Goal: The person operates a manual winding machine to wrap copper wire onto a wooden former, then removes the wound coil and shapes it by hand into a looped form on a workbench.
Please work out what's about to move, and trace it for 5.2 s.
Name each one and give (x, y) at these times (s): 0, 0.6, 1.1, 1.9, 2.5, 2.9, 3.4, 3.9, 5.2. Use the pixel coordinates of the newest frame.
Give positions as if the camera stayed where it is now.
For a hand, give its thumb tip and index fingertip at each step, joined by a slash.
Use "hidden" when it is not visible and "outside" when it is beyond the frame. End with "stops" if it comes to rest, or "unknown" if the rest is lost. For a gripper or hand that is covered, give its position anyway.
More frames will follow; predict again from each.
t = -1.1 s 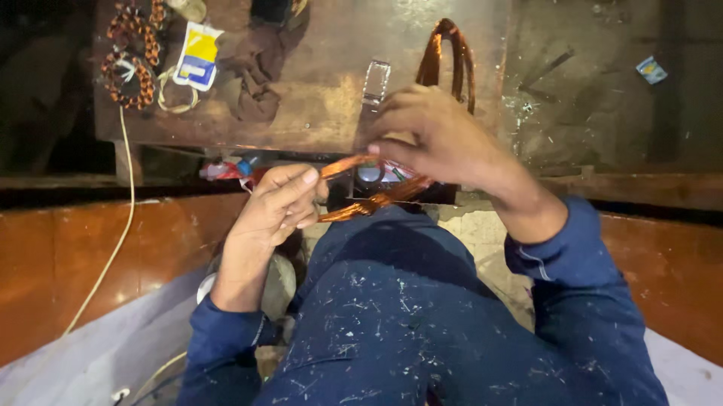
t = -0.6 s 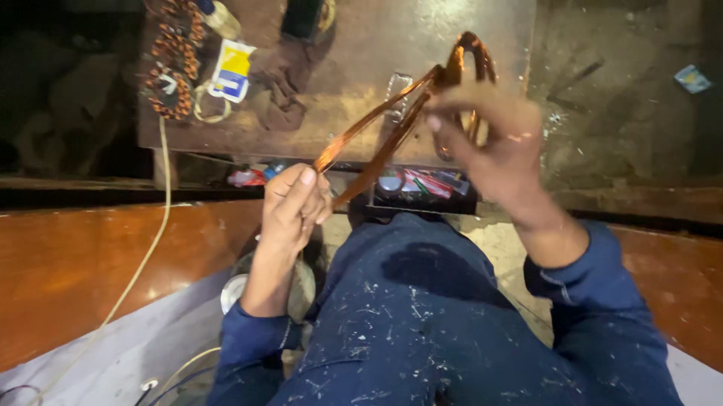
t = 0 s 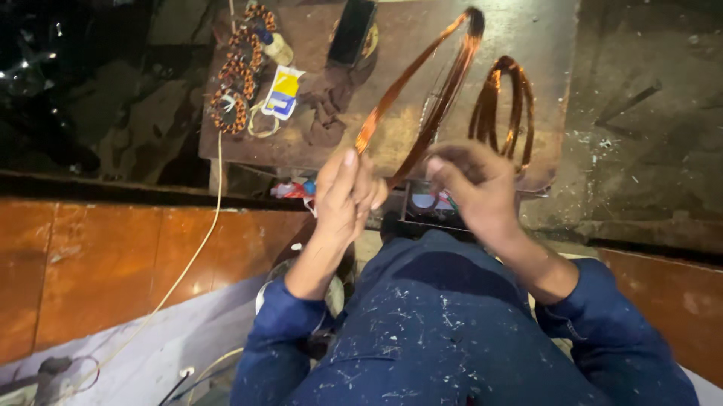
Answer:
looped copper wire coil: (420, 101) (414, 102) (377, 111) (401, 109) (407, 116) (380, 124) (380, 126) (389, 154) (303, 174)
left hand: (346, 152)/(356, 177) (377, 148)/(398, 142) (414, 182)/(398, 152) (415, 179)/(402, 152) (425, 193)/(404, 159) (401, 197)/(371, 167) (395, 193)/(364, 165) (396, 213)/(372, 183) (325, 209)/(300, 191)
right hand: (435, 163)/(433, 148) (398, 218)/(398, 205) (441, 200)/(443, 187) (445, 188)/(443, 184) (447, 191)/(439, 192) (498, 190)/(494, 188) (480, 210)/(489, 162) (451, 196)/(436, 174) (369, 204)/(365, 201)

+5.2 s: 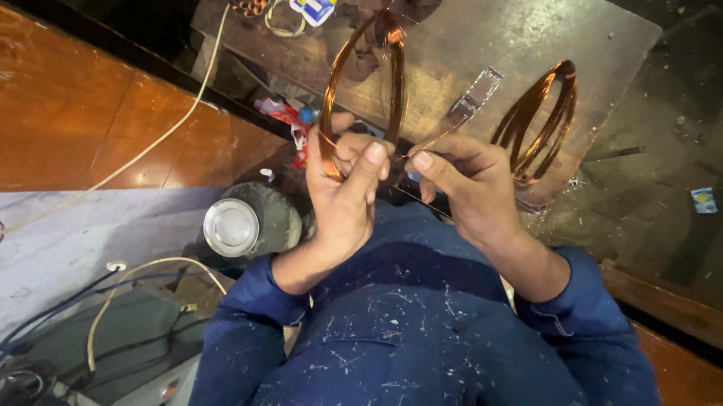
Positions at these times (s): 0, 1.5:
right hand: (423, 161)/(416, 157) (434, 148)/(432, 129)

